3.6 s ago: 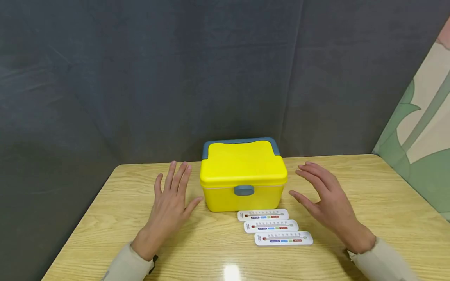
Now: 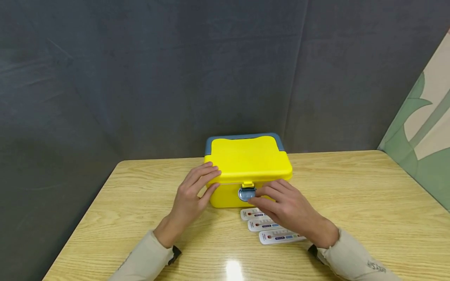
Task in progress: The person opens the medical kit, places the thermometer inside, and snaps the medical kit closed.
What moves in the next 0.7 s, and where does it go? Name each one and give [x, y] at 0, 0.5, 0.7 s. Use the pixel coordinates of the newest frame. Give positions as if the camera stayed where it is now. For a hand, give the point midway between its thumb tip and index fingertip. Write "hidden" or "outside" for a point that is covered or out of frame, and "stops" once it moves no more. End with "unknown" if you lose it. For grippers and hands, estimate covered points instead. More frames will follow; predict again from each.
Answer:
right hand: [257, 205] [256, 205] [262, 196]

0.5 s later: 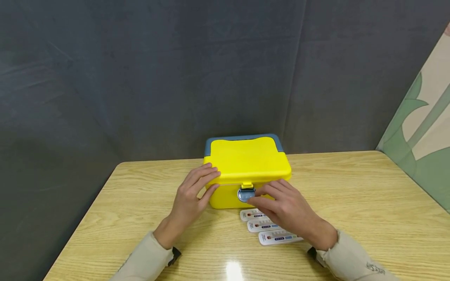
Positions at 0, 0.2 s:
right hand: [256, 205] [262, 197]

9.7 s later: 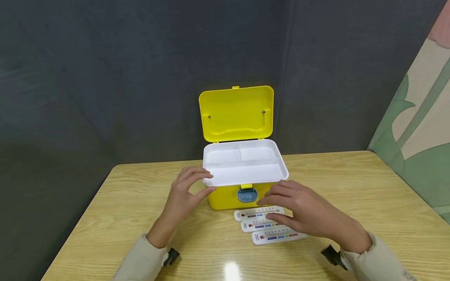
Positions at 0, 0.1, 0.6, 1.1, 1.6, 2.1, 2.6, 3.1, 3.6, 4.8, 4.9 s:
white thermometer: [281, 236] [281, 236] [281, 236] [264, 240] [283, 235] [283, 234] [283, 231] [280, 231] [275, 227] [263, 204] [262, 202]
right hand: [267, 213] [268, 221] [266, 240] [265, 244] [290, 238] [294, 234] [295, 232] [291, 228] [288, 222] [279, 202] [278, 199]

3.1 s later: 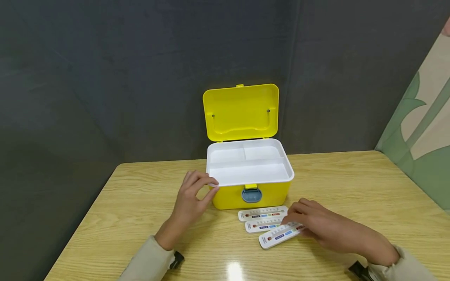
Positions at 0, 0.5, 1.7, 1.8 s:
white thermometer: [285, 233] [280, 228] [268, 206] [267, 203]
right hand: [296, 229] [293, 223] [285, 203] [283, 200]

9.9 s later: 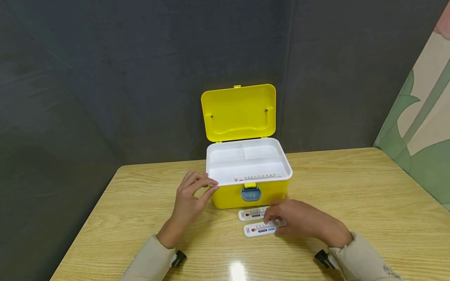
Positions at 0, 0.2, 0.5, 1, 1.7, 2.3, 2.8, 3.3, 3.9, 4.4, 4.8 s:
white thermometer: [271, 227] [271, 227] [269, 228] [264, 230] [262, 228] [257, 228] [258, 222] [258, 218] [260, 211] [262, 207] [263, 204]
right hand: [277, 231] [280, 231] [279, 232] [278, 233] [277, 227] [272, 223] [270, 217] [271, 215] [274, 207] [278, 202] [281, 200]

